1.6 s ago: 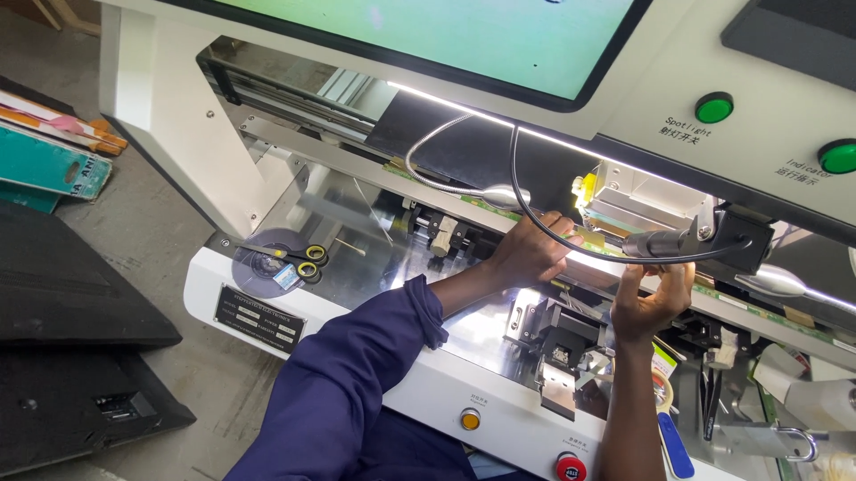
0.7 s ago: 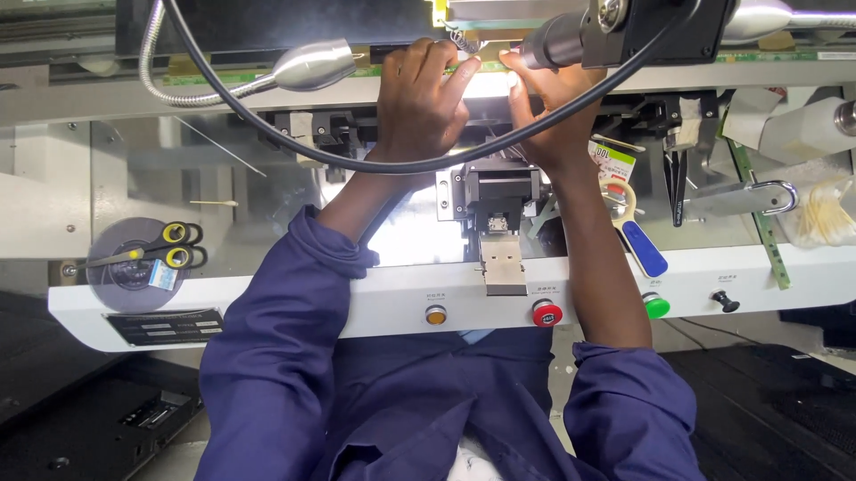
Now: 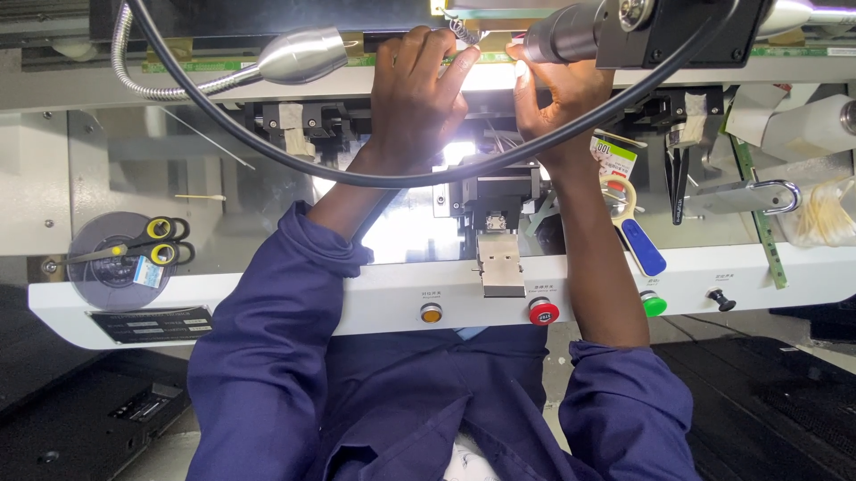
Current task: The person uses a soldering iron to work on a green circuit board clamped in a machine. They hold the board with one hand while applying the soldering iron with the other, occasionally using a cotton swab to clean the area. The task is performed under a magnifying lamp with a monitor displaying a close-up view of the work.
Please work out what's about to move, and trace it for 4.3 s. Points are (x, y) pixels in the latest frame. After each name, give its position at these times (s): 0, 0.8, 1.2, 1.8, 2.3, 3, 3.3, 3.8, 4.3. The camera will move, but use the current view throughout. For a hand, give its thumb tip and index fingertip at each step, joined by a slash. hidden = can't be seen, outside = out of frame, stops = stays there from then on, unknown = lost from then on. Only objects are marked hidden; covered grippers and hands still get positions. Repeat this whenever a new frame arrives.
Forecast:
left hand: (454, 88)/(470, 43) (453, 92)/(467, 49) (458, 84)/(482, 37) (462, 84)/(479, 44) (453, 78)/(465, 47) (459, 84)/(469, 56) (458, 78)/(473, 52) (456, 78)/(460, 68) (458, 80)/(460, 73)
right hand: (522, 75)/(507, 52) (516, 84)/(504, 61) (512, 80)/(503, 55) (511, 79)/(504, 56) (512, 80)/(505, 53) (516, 84)/(505, 67) (522, 71)/(512, 56) (554, 72)/(545, 78) (551, 72)/(541, 77)

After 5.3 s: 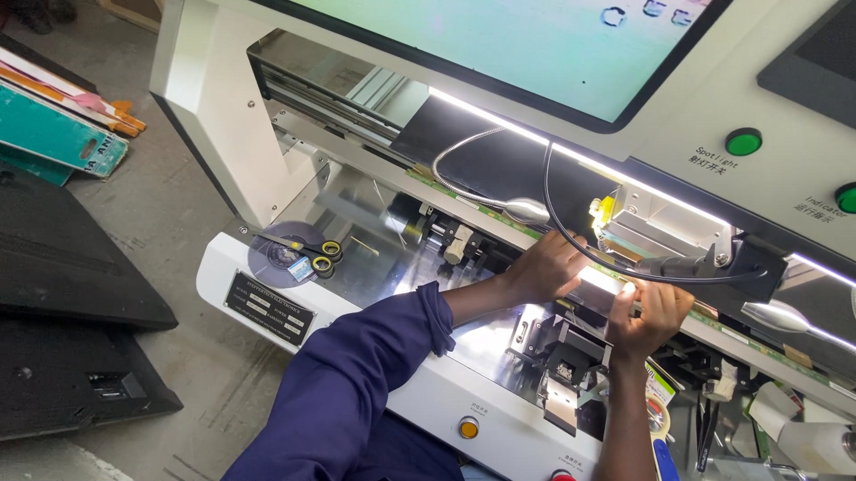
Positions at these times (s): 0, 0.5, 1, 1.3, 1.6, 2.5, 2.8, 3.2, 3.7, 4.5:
right hand: (629, 283)/(629, 292) (641, 285)/(654, 273) (639, 278)/(653, 273) (642, 277)/(653, 279) (642, 276)/(655, 280) (646, 278)/(656, 280) (645, 278)/(655, 279) (643, 278)/(654, 280) (643, 279)/(653, 277) (648, 289)/(657, 276)

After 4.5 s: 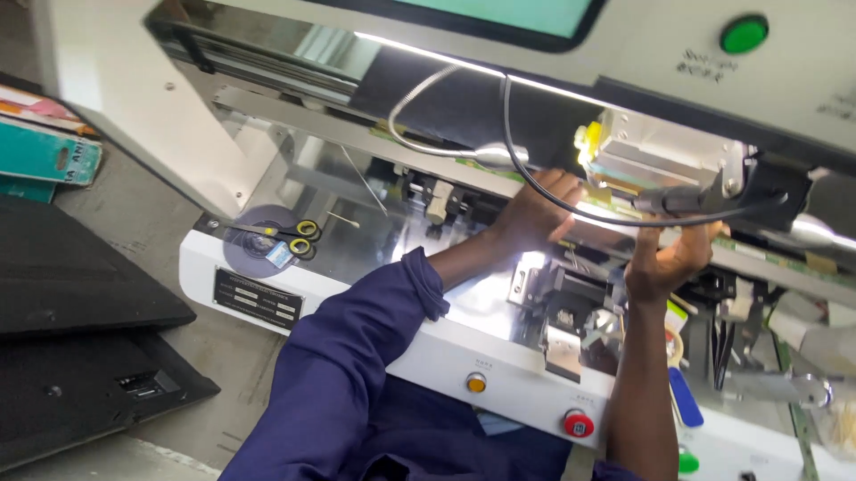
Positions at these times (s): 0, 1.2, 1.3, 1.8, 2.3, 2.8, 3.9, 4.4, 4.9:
left hand: (566, 215)/(576, 196) (574, 211)/(593, 190) stops
right hand: (649, 225)/(657, 209) (636, 222)/(635, 217) (636, 222)/(635, 214) (637, 223)/(635, 216) (635, 222)/(635, 218) (636, 221)/(633, 216) (635, 221)/(634, 220) (634, 221)/(636, 224) (632, 224)/(634, 227)

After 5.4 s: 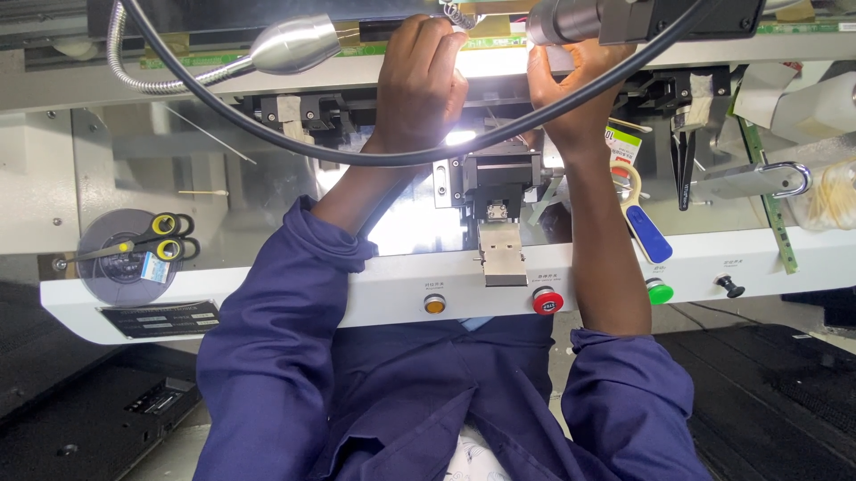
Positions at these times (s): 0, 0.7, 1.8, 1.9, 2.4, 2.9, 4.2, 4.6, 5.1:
right hand: (542, 53)/(543, 43) (540, 53)/(546, 36) (532, 41)/(541, 40) (533, 42)/(542, 39) (533, 43)/(539, 36) (537, 48)/(541, 40) (512, 56)/(496, 41) (493, 59)/(480, 46) (513, 60)/(492, 48)

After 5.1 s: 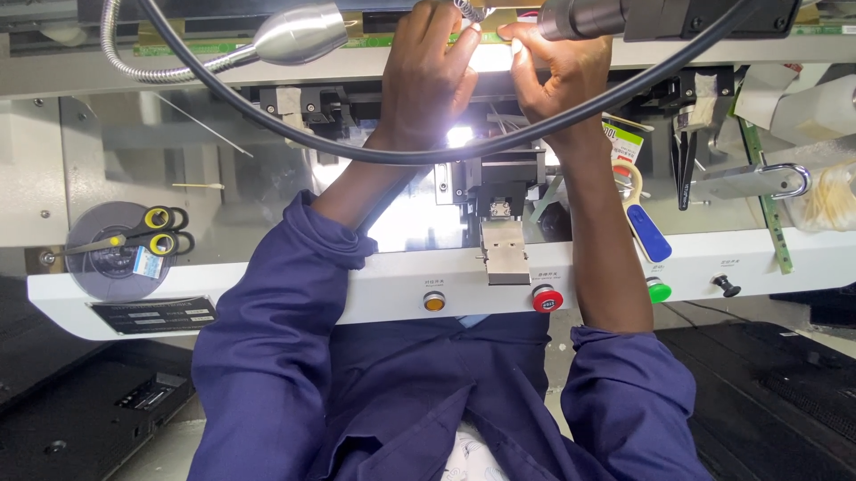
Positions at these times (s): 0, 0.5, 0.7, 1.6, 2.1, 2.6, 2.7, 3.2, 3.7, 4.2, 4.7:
left hand: (470, 63)/(475, 36) (469, 64)/(471, 34) (464, 64)/(468, 39) (469, 59)/(463, 45) (463, 61)/(458, 50) (466, 59)/(457, 54) (465, 59)/(457, 54) (467, 59)/(458, 53) (467, 58)/(459, 50) (464, 57)/(458, 52) (467, 67)/(474, 45)
right hand: (520, 52)/(500, 39) (532, 49)/(510, 34) (530, 52)/(516, 35) (544, 58)/(536, 40) (540, 61)/(540, 54) (540, 62)/(540, 52) (540, 61)/(539, 52) (539, 62)/(538, 57) (538, 60)/(537, 58) (536, 59)/(533, 52) (520, 59)/(510, 38)

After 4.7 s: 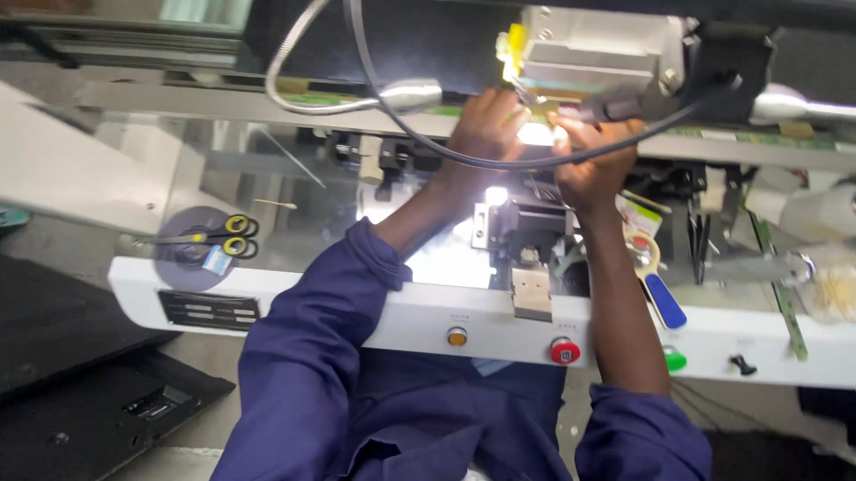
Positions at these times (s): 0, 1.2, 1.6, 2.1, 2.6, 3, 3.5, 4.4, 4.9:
long green circuit board: (539, 118) (533, 113) (531, 113) (533, 112) (535, 111) (538, 111) (545, 111) (541, 110) (515, 101)
left hand: (512, 135)/(520, 119) (508, 125)/(523, 106) (512, 126)/(523, 110) (515, 122)/(522, 112) (514, 124)/(520, 114) (512, 125)/(518, 115) (506, 122)/(521, 110) (467, 162)/(490, 135) (406, 391)/(404, 397)
right hand: (557, 133)/(551, 117) (545, 128)/(541, 112) (544, 130)/(537, 113) (546, 131)/(538, 109) (554, 133)/(545, 109) (562, 132)/(552, 109) (574, 129)/(567, 108) (593, 122)/(584, 122) (590, 117)/(580, 116)

